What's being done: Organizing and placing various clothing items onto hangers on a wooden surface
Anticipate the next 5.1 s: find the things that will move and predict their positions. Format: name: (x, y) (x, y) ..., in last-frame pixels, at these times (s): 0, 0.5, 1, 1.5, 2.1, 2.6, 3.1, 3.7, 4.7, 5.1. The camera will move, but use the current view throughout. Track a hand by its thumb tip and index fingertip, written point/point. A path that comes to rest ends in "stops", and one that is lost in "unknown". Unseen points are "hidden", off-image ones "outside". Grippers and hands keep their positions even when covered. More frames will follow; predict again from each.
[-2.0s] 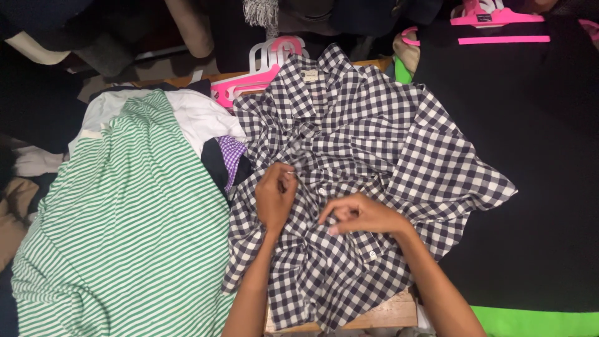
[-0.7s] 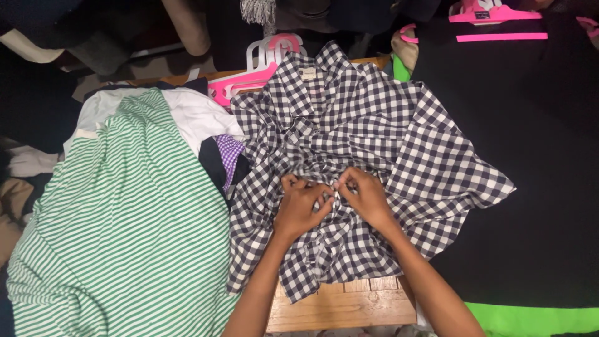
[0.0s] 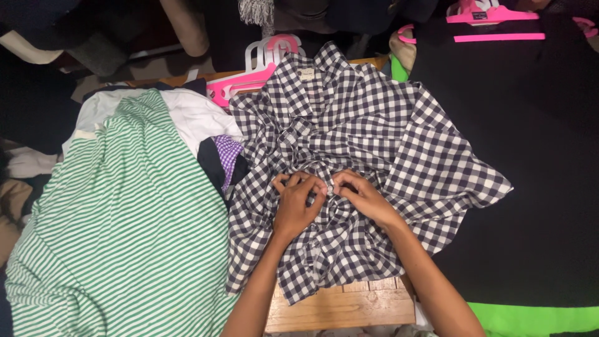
black and white checkered shirt: (346, 164) (346, 164) (346, 164) (347, 164) (347, 164) (347, 163) (342, 182) (342, 193) (340, 228) (334, 212)
left hand: (324, 192)/(322, 193) (326, 193)/(321, 195) (325, 194)/(318, 197) (324, 194)/(324, 195) (327, 192)/(328, 195) (316, 188)/(314, 187) (253, 202)/(258, 206) (280, 260)/(245, 218) (283, 317)/(279, 293) (307, 212)/(302, 192)
right hand: (339, 192)/(336, 196) (334, 195)/(333, 196) (334, 197)/(332, 195) (334, 197)/(333, 195) (332, 197)/(331, 194) (333, 210)/(331, 181) (361, 213)/(350, 210) (425, 200)/(421, 203) (448, 245)/(428, 240) (371, 184)/(371, 178)

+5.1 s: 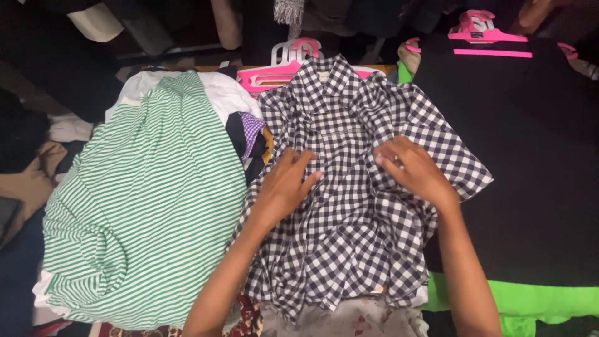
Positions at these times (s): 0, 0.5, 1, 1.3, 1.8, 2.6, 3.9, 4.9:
black and white checkered shirt: (342, 183) (339, 175) (337, 160) (339, 158) (341, 140) (337, 166) (327, 159) (338, 176)
pink plastic hanger: (291, 68) (291, 68) (291, 68) (291, 68) (291, 68) (291, 68) (309, 58) (384, 94)
left hand: (319, 177)/(316, 162) (307, 135)/(306, 122) (262, 105)/(263, 90) (262, 104)/(248, 84) (250, 98)/(249, 89) (272, 123)/(272, 112) (287, 109)/(283, 91) (280, 108)/(281, 76)
right hand: (376, 161)/(376, 158) (356, 128)/(359, 112) (415, 89)/(418, 87) (422, 86)/(421, 94) (446, 69)/(443, 80) (399, 97)/(403, 91) (342, 76)/(342, 62) (417, 112)/(422, 104)

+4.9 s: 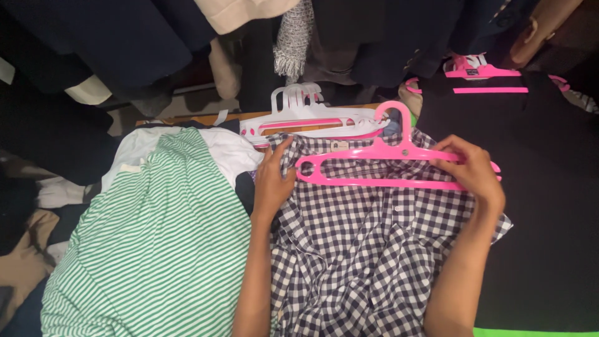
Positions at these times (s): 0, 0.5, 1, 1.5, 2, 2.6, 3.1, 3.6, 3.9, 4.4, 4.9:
black and white checkered shirt: (360, 239) (363, 234) (363, 230) (362, 231) (361, 233) (360, 232) (361, 233) (360, 227) (360, 222) (359, 218) (355, 215)
pink plastic hanger: (401, 154) (376, 137) (377, 140) (374, 146) (370, 146) (356, 134) (353, 150) (351, 149) (346, 132) (345, 120) (341, 115)
left hand: (292, 169)/(291, 137) (334, 186)/(350, 143) (323, 162)/(322, 152) (300, 159)/(294, 145) (300, 162)/(291, 159) (288, 159)/(280, 154) (279, 166)/(270, 158) (280, 160)/(274, 155) (280, 154)/(274, 150) (283, 146)/(275, 142) (286, 126)/(280, 121)
right hand: (430, 161)/(435, 153) (400, 146)/(403, 132) (401, 147)/(403, 134) (398, 151)/(400, 136) (399, 152)/(405, 132) (420, 156)/(436, 148) (453, 140)/(453, 130) (473, 127)/(471, 120) (456, 128)/(456, 121) (377, 165)/(379, 159) (354, 177)/(353, 168)

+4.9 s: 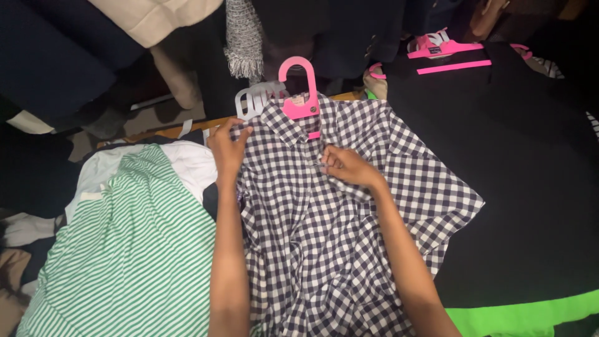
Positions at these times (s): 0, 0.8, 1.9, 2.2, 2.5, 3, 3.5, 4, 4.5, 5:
black and white checkered shirt: (332, 211) (333, 227) (325, 230) stops
pink plastic hanger: (307, 110) (297, 120) stops
left hand: (251, 128)/(244, 124) (318, 202)/(309, 194) (306, 199)/(306, 195) (309, 202)/(309, 196) (311, 204)/(310, 197) (310, 202)/(312, 195) (308, 196)/(314, 192) (315, 200)/(314, 192) stops
right hand: (326, 172)/(325, 163) (338, 188)/(334, 176) (316, 195)/(313, 192) (316, 193)/(314, 191) stops

